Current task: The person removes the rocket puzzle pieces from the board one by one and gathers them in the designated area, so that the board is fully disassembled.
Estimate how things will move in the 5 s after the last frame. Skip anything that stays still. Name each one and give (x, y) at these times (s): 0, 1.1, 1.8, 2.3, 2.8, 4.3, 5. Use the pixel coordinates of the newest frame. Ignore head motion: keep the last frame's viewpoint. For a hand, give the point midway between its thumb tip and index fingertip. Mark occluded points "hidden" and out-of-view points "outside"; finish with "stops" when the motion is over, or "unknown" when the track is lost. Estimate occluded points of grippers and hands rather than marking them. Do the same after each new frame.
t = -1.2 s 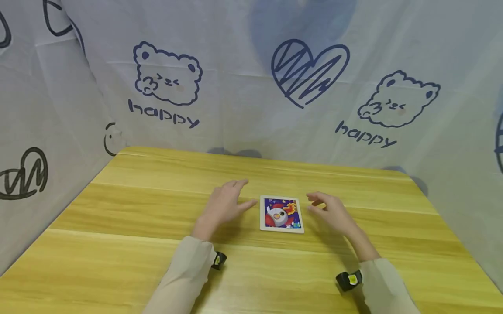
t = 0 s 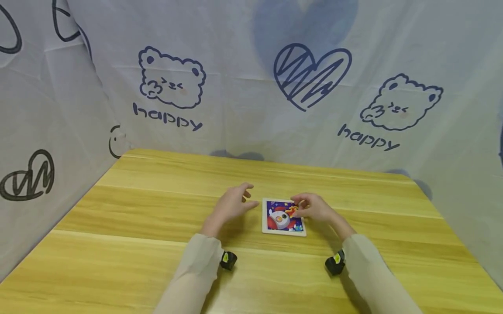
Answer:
left hand: (255, 192) (267, 200) stops
right hand: (289, 203) (284, 208) (284, 208) (284, 208) (285, 208) (283, 210) (284, 213)

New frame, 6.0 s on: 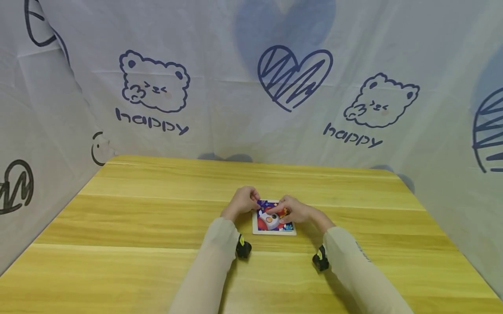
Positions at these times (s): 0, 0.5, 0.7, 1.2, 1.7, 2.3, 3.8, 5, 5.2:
purple corner puzzle piece: (263, 204) (260, 201) (259, 201) (248, 197) (230, 197) (214, 194) (210, 194) stops
left hand: (257, 201) (255, 197) (254, 196) (243, 192) (226, 191) (211, 190) (208, 186) (243, 192) (250, 193)

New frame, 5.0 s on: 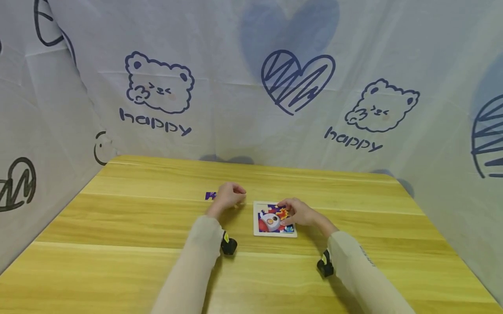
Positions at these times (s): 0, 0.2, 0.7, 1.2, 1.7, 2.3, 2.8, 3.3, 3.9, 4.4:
purple and red puzzle piece: (273, 208) (273, 208) (273, 208) (273, 208) (273, 208) (273, 208) (273, 207) (274, 205) (270, 199) (257, 195)
left hand: (244, 193) (251, 195) (264, 201) (267, 207) (266, 209) (267, 209) (266, 209) (268, 206) (264, 198) (252, 195)

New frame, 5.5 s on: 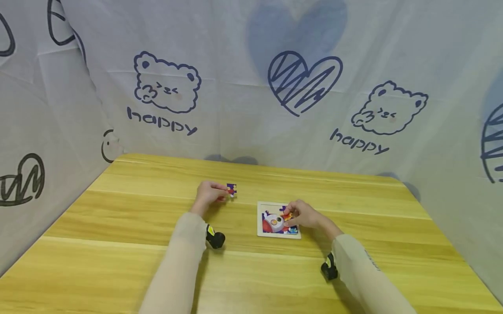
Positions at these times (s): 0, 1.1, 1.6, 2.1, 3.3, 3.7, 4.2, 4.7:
left hand: (228, 190) (225, 194) (226, 194) (227, 193) (247, 194) (259, 197) (274, 203) (278, 205)

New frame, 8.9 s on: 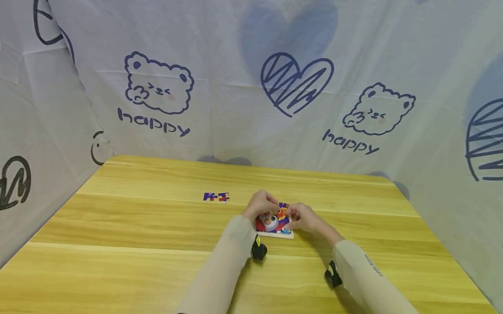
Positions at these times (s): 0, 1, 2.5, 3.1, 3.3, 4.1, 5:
orange flame puzzle piece: (283, 208) (283, 208) (282, 209) (283, 202) (283, 199) (269, 197) (246, 190)
left hand: (275, 206) (275, 206) (278, 203) (279, 197) (278, 194) (264, 192) (243, 185)

